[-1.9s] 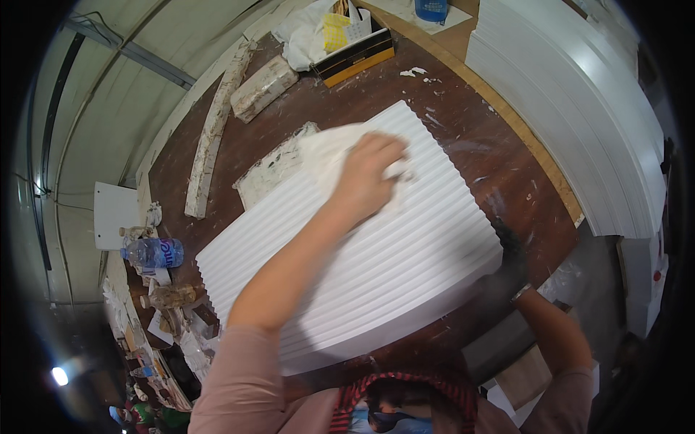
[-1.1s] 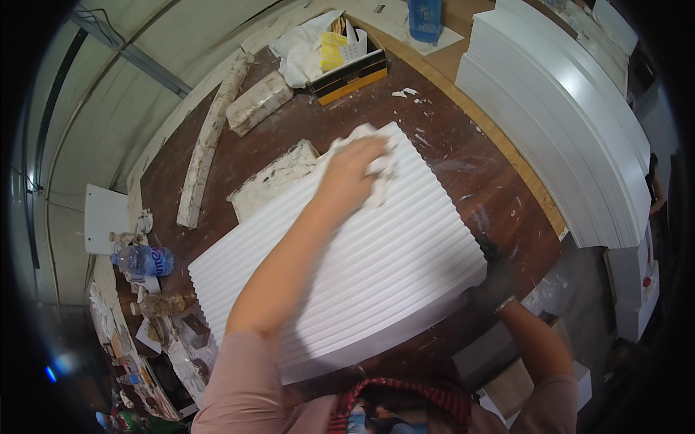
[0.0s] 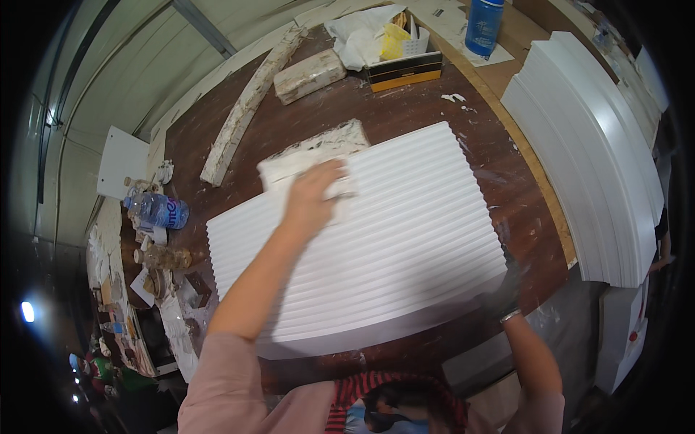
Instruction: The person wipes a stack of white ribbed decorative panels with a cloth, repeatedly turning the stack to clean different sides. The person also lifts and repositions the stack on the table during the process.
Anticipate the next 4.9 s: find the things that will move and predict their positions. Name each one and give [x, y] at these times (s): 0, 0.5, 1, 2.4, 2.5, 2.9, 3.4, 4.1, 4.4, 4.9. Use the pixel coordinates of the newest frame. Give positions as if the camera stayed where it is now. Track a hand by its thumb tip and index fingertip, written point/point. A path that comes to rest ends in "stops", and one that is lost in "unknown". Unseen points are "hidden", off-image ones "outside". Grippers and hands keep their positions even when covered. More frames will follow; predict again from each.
white wiping cloth: [320, 187] [305, 185] [224, 237] [245, 259] [243, 271] [301, 275] [440, 240] [420, 244] [210, 329] [212, 342]
left hand: [335, 196]/[339, 176] [328, 190]/[334, 166] [217, 231]/[208, 212] [231, 285]/[226, 259] [221, 293]/[219, 284] [304, 280]/[293, 232] [422, 288]/[461, 274] [433, 297]/[457, 278] [220, 343]/[214, 323] [223, 342]/[211, 328]
right hand: [471, 293]/[500, 248] [483, 287]/[508, 247] [484, 279]/[509, 247] [462, 279]/[486, 244] [465, 277]/[487, 245] [463, 277]/[485, 245] [462, 284]/[484, 243] [483, 269]/[503, 237] [489, 264]/[507, 237] [496, 257]/[515, 232]

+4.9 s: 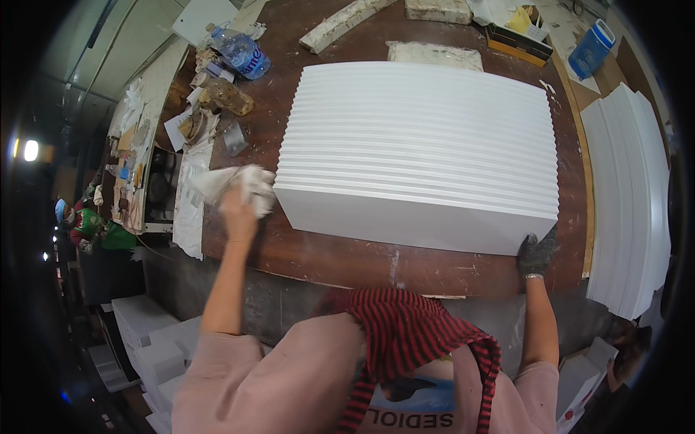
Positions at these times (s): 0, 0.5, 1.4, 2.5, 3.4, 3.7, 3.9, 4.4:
white wiping cloth: [241, 187] [282, 217] [290, 220] [250, 197] stops
left hand: [251, 192]/[248, 172] [290, 248]/[309, 237] [299, 235]/[298, 220] [257, 152]/[273, 150] [312, 137]/[295, 126] [294, 127]/[288, 123] [306, 107]/[290, 104] [288, 150]/[294, 140]
right hand: [530, 233]/[552, 222] [532, 232]/[554, 222] [530, 230]/[551, 218] [571, 169]/[554, 160] [556, 149]/[551, 147] [552, 138]/[546, 133] [543, 124]/[538, 120] [564, 156]/[559, 143]

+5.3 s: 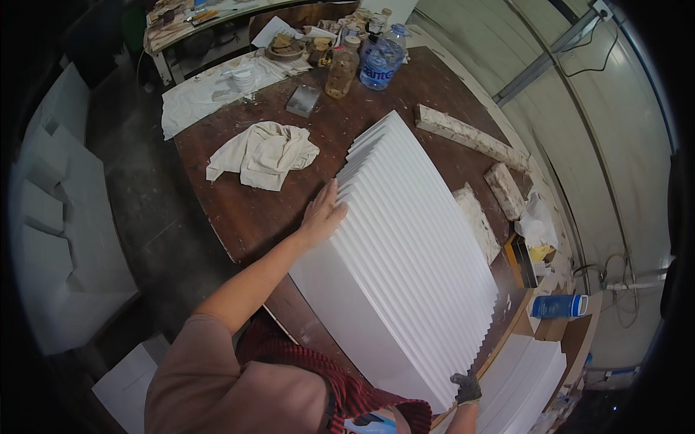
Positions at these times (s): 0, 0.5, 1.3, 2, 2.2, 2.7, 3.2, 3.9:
left hand: [343, 200]/[331, 178] [365, 187]/[351, 166] [376, 160]/[363, 147] [365, 155]/[363, 138] [320, 212]/[321, 191] [352, 244]/[337, 205] [357, 228]/[333, 187] [274, 162]/[274, 143]
right hand: [454, 377]/[469, 360] [463, 364]/[471, 348] [474, 360]/[479, 352] [475, 358]/[479, 346] [458, 373]/[490, 350] [399, 385]/[445, 350] [400, 392]/[446, 356] [411, 323]/[429, 317]

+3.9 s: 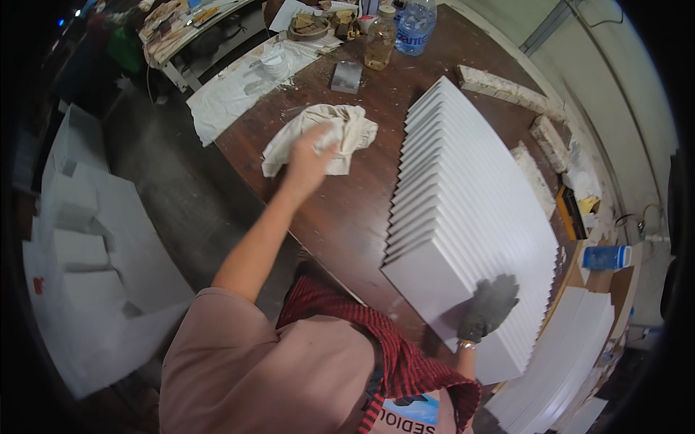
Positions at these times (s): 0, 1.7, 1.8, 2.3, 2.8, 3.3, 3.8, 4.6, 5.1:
small gray piece of sandpaper: [253, 89] [423, 218] [409, 234] [389, 237] [408, 227] [426, 232] [414, 202] [428, 175] [404, 183]
left hand: [334, 145]/[329, 126] [403, 241]/[400, 220] [399, 247]/[395, 227] [393, 240]/[382, 225] [399, 248]/[386, 232] [403, 258]/[391, 239] [407, 226]/[396, 209] [416, 200]/[404, 185] [413, 195]/[403, 180]

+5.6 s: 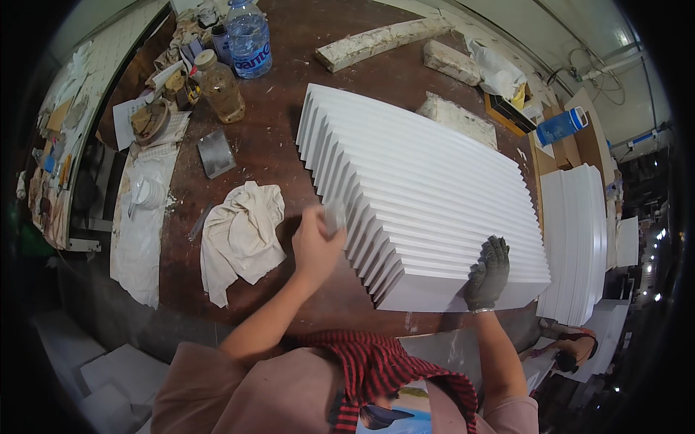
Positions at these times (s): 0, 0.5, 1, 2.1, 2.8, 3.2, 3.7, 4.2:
small gray piece of sandpaper: [335, 215] [352, 207] [338, 223] [337, 155] [317, 182] [306, 168] [307, 113] [308, 101]
left hand: [344, 228]/[327, 216] [339, 232]/[338, 211] [336, 227]/[334, 209] [346, 178]/[326, 171] [327, 181]/[313, 180] [318, 163]/[305, 157] [313, 130]/[299, 128] [309, 117]/[296, 115]

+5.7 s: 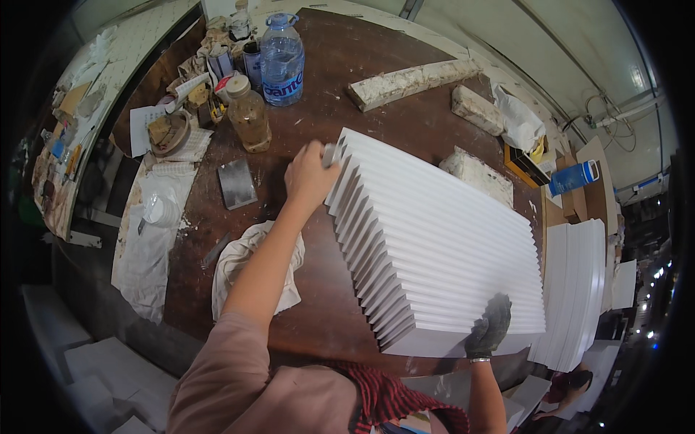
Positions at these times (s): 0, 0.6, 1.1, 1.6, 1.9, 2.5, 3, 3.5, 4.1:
white wiping cloth: [256, 269] [256, 269] [256, 269] [256, 269] [256, 269] [345, 224] [351, 266] [350, 278] [310, 267]
small gray piece of sandpaper: [330, 155] [326, 173] [329, 190] [258, 240] [164, 250] stops
left hand: [333, 164]/[322, 159] [335, 181]/[320, 174] [337, 197]/[319, 192] [266, 248]/[251, 237] [176, 253]/[158, 240] [317, 227]/[340, 200] [348, 262]/[370, 239] [356, 287]/[366, 258] [333, 265]/[352, 242]

